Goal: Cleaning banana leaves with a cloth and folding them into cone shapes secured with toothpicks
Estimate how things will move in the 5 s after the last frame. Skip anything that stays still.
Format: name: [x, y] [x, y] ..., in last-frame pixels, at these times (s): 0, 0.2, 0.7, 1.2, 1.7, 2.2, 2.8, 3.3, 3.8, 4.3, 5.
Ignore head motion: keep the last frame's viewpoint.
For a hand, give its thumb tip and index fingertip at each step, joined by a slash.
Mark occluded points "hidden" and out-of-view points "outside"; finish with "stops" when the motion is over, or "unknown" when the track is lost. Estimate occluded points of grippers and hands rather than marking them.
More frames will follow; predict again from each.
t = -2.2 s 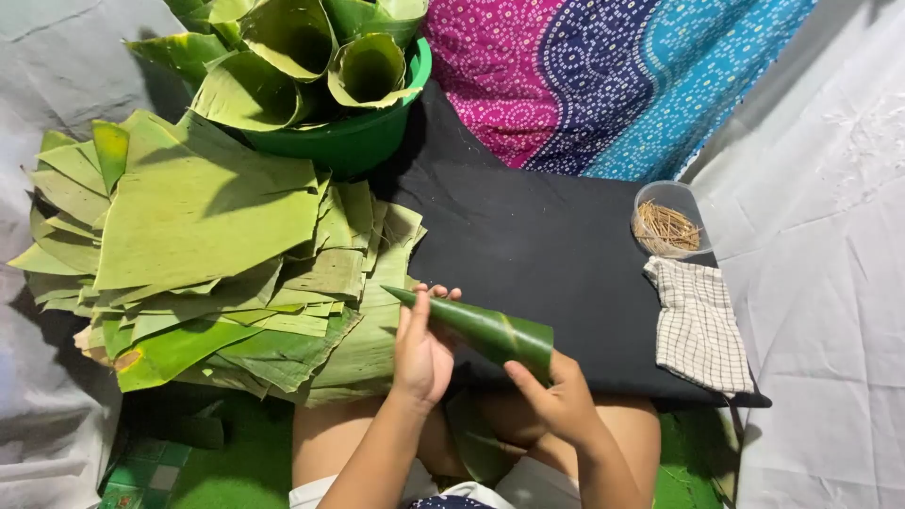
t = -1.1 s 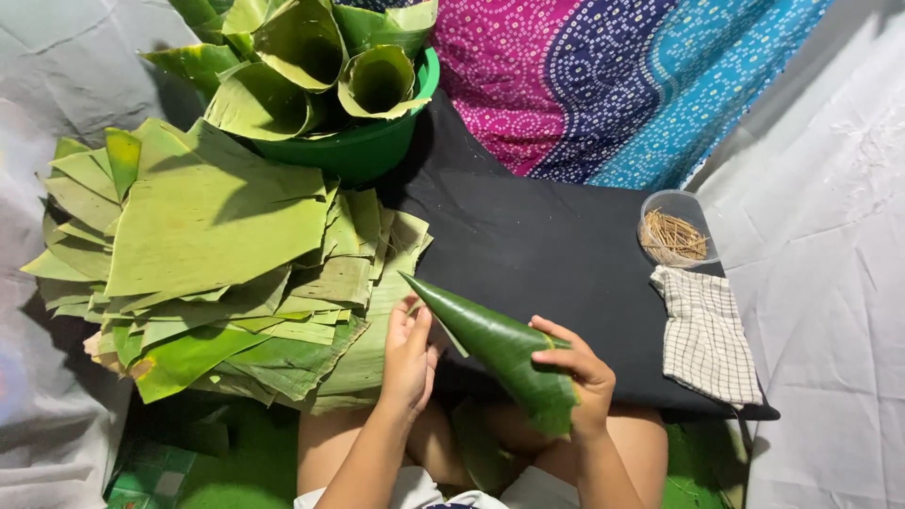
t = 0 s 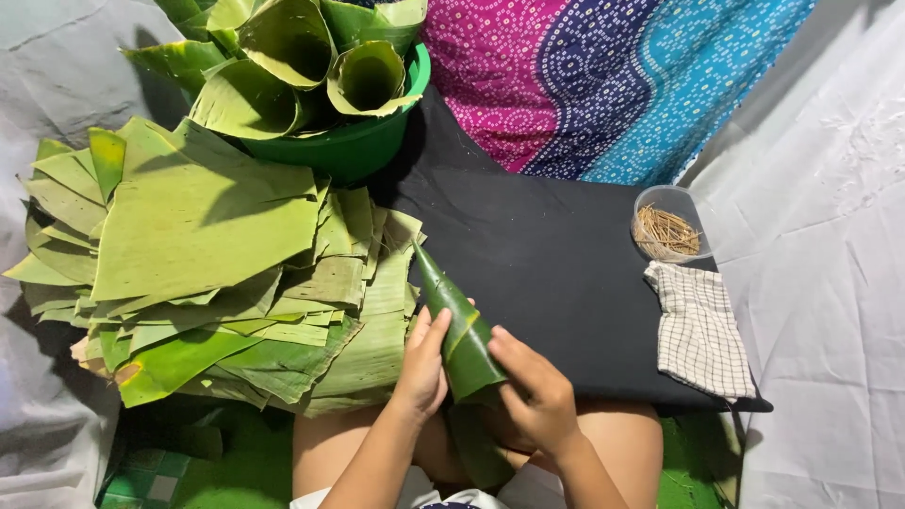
rolled banana leaf cone: [460, 332] [463, 338] [473, 321] [503, 358] [521, 352] [509, 351] [499, 324] [480, 293] [477, 301] [476, 305] [488, 309]
left hand: [446, 314]/[459, 297] [436, 315]/[453, 294] [501, 354]/[442, 297] [480, 407]/[506, 337] [490, 394]/[518, 329] [497, 376]/[507, 313] [465, 353]/[493, 286] [453, 343]/[468, 278] [458, 339]/[459, 279] [459, 342]/[460, 282] [480, 384]/[468, 268]
right hand: [506, 387]/[492, 344] [511, 389]/[497, 345] [541, 399]/[508, 350] [547, 396]/[538, 356] [556, 386]/[546, 349] [537, 363]/[527, 330] [529, 345]/[520, 306] [515, 316]/[504, 288] [515, 316]/[504, 288] [515, 317]/[504, 292] [527, 299]/[514, 280]

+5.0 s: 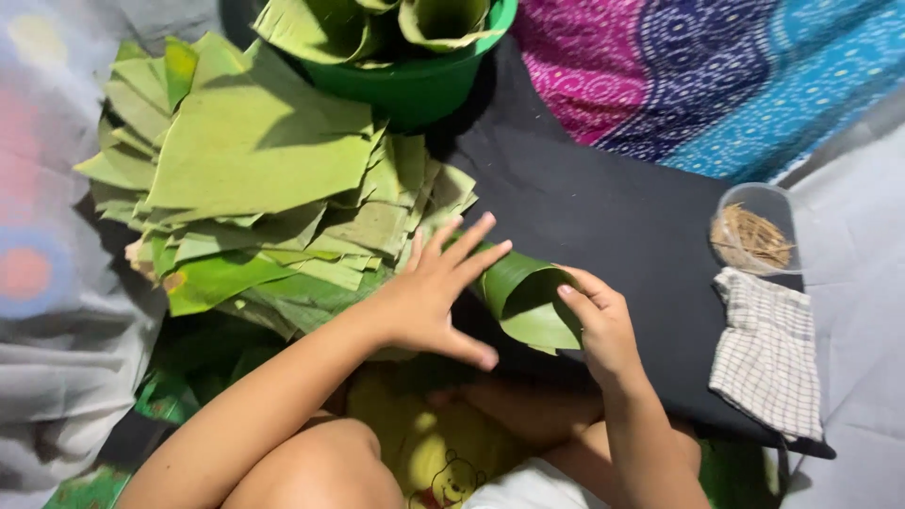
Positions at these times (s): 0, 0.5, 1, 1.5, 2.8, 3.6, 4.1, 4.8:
rolled banana leaf cone: [520, 290] [470, 170] [490, 193] [468, 210] outside outside stops
stack of cut banana leaves: [271, 191] [271, 191] [271, 191] [271, 191] [271, 191] [271, 191] [271, 191] [258, 204]
left hand: [498, 367]/[506, 243] [515, 227]/[485, 184] [510, 274]/[447, 209] [493, 251]/[437, 170] outside [461, 79]/[474, 20] [353, 346]/[380, 257] [262, 237]/[275, 165]
right hand: [565, 287]/[555, 265] [522, 311]/[526, 243] [485, 316]/[475, 303] [498, 305]/[496, 274] outside [573, 30]/outside [419, 369]/[396, 301] [418, 201]/[439, 213]

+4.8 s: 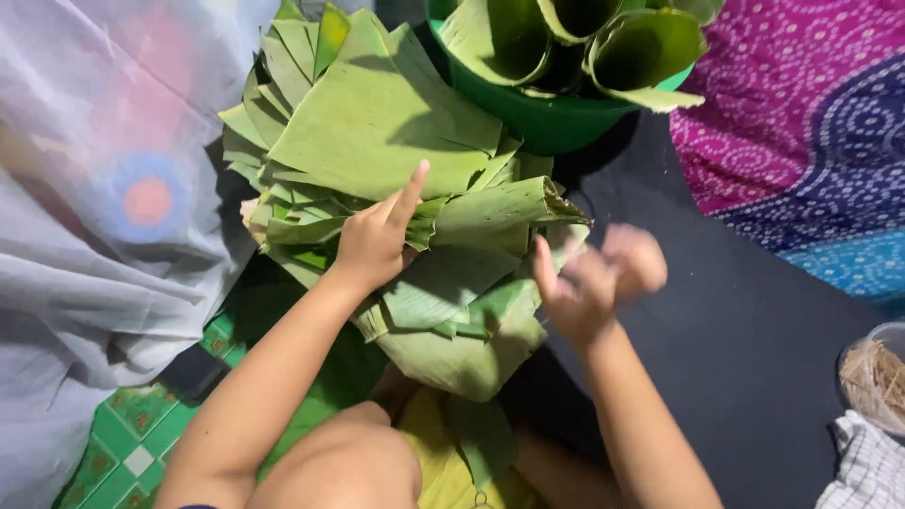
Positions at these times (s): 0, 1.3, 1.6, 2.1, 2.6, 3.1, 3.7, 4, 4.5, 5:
long banana leaf strip: hidden hidden hidden [457, 222] [459, 311] [450, 322] [574, 297] [654, 291] [656, 377] [662, 388]
white checkered cloth: [871, 464] [871, 464] [871, 464] [871, 464] [871, 464] [871, 464] [871, 464] [871, 464] [871, 464] outside
stack of cut banana leaves: [396, 198] [397, 181] [402, 180] [402, 184] [405, 194] [405, 197] [414, 197] stops
left hand: [381, 225]/[425, 166] [408, 201]/[425, 178] [403, 194]/[426, 179] [425, 215]/[415, 184] [411, 277]/[435, 223] [405, 240]/[427, 212] [490, 305]/[488, 285] [521, 263]/[514, 254] [545, 335]/[556, 308] [550, 350]/[558, 319]
right hand: [549, 239]/[576, 263] [485, 254]/[482, 235] [489, 231]/[531, 177] [512, 216]/[508, 229] [532, 311]/[532, 293] [505, 324]/[481, 313] [649, 309]/[636, 304] [842, 332]/[837, 307] [834, 457]/[861, 445] outside

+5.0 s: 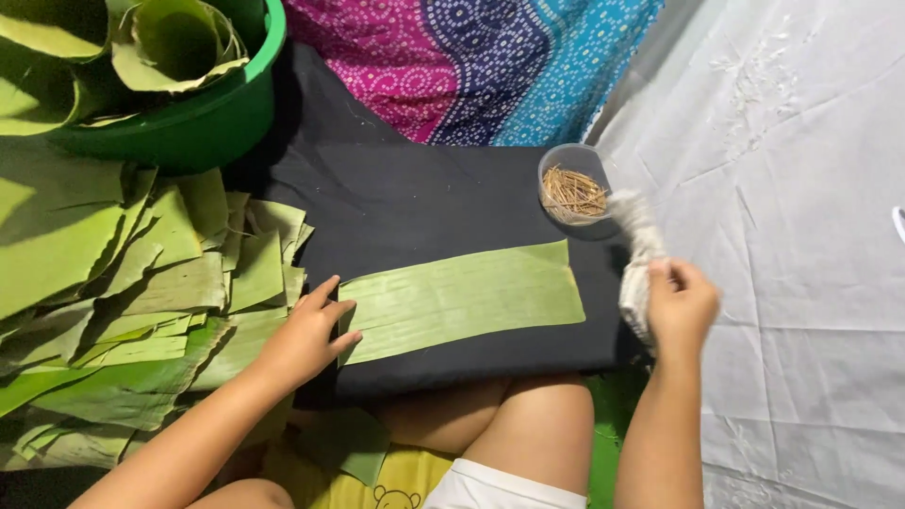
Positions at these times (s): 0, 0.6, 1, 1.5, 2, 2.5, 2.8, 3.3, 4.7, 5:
long banana leaf strip: [460, 300] [466, 303] [470, 284] [445, 291] [467, 285] [453, 286] [456, 289] [425, 282] [455, 272] [432, 280]
white checkered cloth: [641, 266] [550, 261] [396, 306] [565, 267] [390, 317] [592, 274] [601, 277] [601, 277] [376, 287] [468, 260]
left hand: [356, 336]/[350, 304] [367, 335]/[367, 313] [365, 336]/[355, 292] [358, 338]/[344, 293] [354, 343]/[340, 299] [355, 381]/[368, 324] [350, 367]/[367, 331] [288, 282]/[302, 265] [340, 339]/[333, 322] [341, 343]/[333, 317]
right hand: [655, 267]/[658, 265] [601, 263]/[609, 255] [372, 320]/[365, 285] [545, 263]/[541, 237] [366, 333]/[361, 287] [584, 276]/[563, 235] [513, 335]/[493, 298] [556, 281]/[544, 268] [354, 315]/[345, 274] [448, 278]/[441, 245]

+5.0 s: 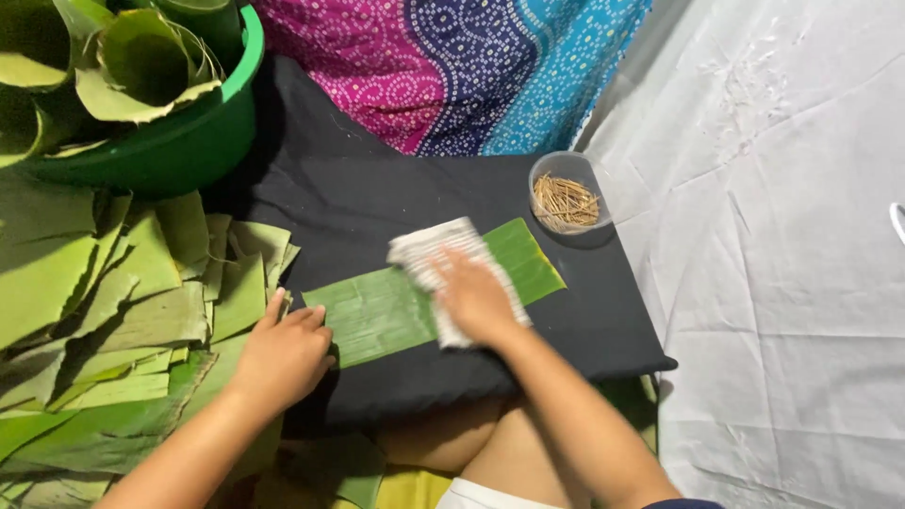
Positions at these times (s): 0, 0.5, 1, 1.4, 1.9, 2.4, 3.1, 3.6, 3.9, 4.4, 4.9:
long banana leaf strip: [421, 297] [440, 293] [427, 305] [429, 305] [397, 249] [436, 311] [404, 302] [389, 297] [418, 274] [405, 290] [420, 280]
white checkered cloth: [458, 280] [586, 290] [588, 302] stops
left hand: [327, 364]/[319, 337] [356, 342]/[326, 290] [353, 358]/[320, 293] [350, 362]/[327, 290] [271, 294]/[291, 276] [363, 386]/[344, 343] [329, 347]/[366, 316] [313, 331]/[339, 313] [284, 310]/[308, 288] [317, 326]/[323, 315] [314, 325]/[324, 316]
right hand: [438, 295]/[430, 261] [569, 278]/[574, 259] [496, 293]/[505, 248] [484, 263]/[502, 232] [525, 222]/[514, 211] [503, 290]/[509, 244] [574, 238]/[567, 239] [519, 268]/[496, 284] [526, 278]/[512, 264] [499, 262]/[494, 263] [510, 261]/[517, 247]

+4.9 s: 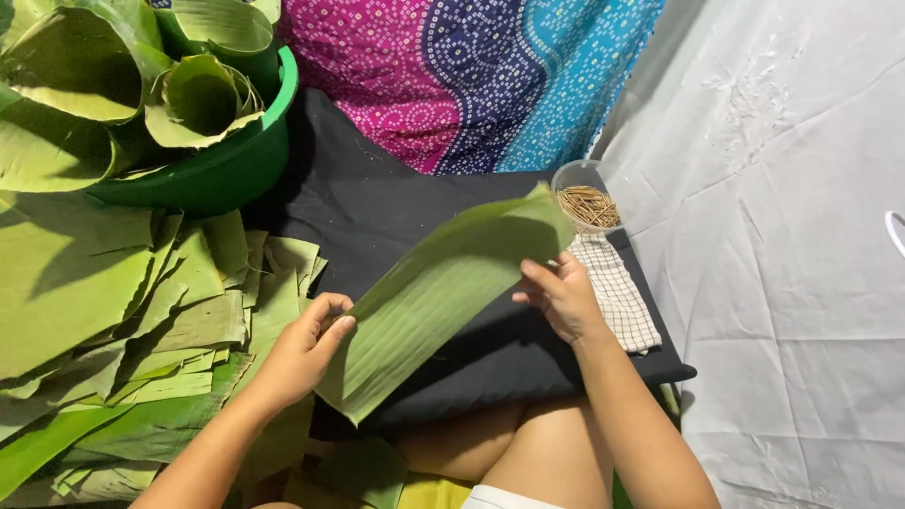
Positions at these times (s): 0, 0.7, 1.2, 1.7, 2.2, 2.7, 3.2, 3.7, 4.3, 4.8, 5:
long banana leaf strip: [441, 283] [431, 295] [431, 295] [417, 289] [410, 331] [420, 335] [435, 365] [434, 364] [425, 330] [407, 328] [409, 343]
left hand: [344, 325]/[353, 317] [329, 324]/[346, 312] [314, 325]/[337, 310] [336, 324]/[343, 300] [323, 321]/[333, 295] [413, 413]/[389, 277] [411, 398]/[427, 332] [408, 406]/[420, 346] [395, 376]/[403, 312] [395, 372]/[397, 326] [399, 390]/[414, 336]
right hand: [526, 266]/[532, 252] [594, 243]/[554, 258] [546, 273]/[531, 268] [506, 306]/[511, 282] [491, 327]/[470, 327] [454, 358]/[442, 355] [459, 334]/[437, 329] [460, 302]/[444, 291] [470, 262]/[476, 271] [405, 327]/[402, 349] [406, 344]/[408, 371]

